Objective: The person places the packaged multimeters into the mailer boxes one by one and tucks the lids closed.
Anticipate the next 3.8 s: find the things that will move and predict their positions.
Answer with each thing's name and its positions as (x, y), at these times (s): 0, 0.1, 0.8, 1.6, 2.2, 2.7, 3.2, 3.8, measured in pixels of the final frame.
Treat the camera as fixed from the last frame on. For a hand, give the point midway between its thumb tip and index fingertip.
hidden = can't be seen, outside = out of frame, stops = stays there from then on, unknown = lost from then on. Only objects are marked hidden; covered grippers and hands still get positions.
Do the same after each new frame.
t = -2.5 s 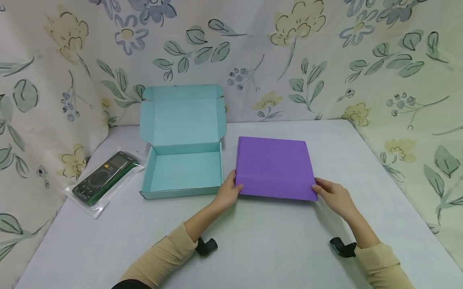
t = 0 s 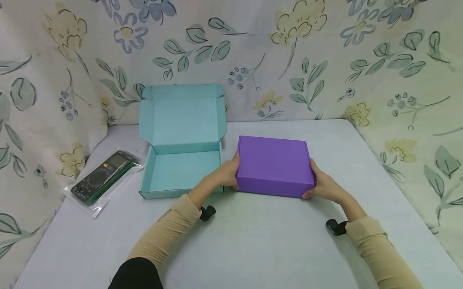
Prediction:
left hand: (238, 170) (238, 171) (238, 179) (242, 166) (229, 173) (190, 176) (153, 174) (113, 168)
right hand: (307, 178) (307, 177) (306, 176) (309, 170) (305, 159) (262, 164) (229, 170) (220, 172)

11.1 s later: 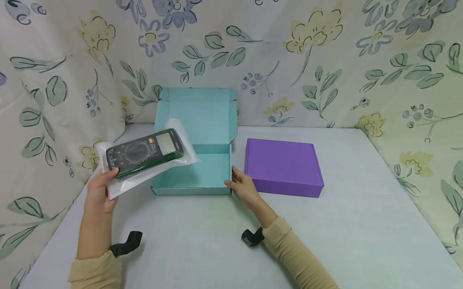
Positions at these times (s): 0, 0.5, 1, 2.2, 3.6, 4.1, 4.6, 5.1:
multimeter in plastic bag: hidden hidden hidden (181, 164) (194, 163) (195, 163) stops

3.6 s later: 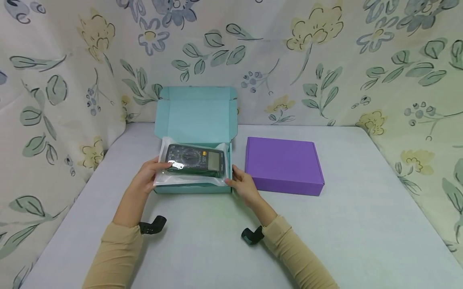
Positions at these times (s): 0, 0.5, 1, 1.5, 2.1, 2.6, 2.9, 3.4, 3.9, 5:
left hand: (169, 160) (170, 161) (172, 163) (171, 164) (171, 165) (172, 169) (173, 170) (171, 168) (162, 152) (134, 140)

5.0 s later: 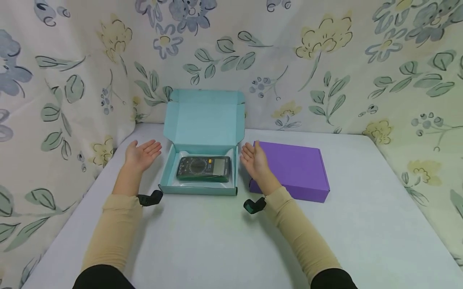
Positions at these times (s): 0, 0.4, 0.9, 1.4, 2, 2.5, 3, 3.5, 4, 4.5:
teal mailer box: (203, 149) (203, 149) (203, 149) (204, 149) (204, 148) (203, 148) (202, 149) (200, 154) (200, 155) (199, 160)
left hand: (144, 140) (147, 131) (150, 127) (155, 126) (156, 126) (157, 128) (157, 132) (159, 136) (162, 133) (164, 142)

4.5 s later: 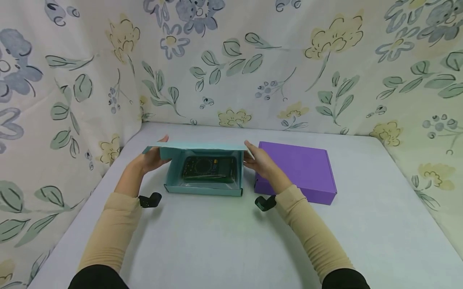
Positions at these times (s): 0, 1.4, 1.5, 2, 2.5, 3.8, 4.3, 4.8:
teal mailer box: (204, 161) (206, 169) (206, 168) (205, 168) (206, 169) stops
left hand: (170, 142) (170, 151) (167, 152) (155, 169) (155, 174) (157, 185) (160, 188) (161, 188)
right hand: (242, 145) (241, 156) (243, 157) (248, 171) unknown

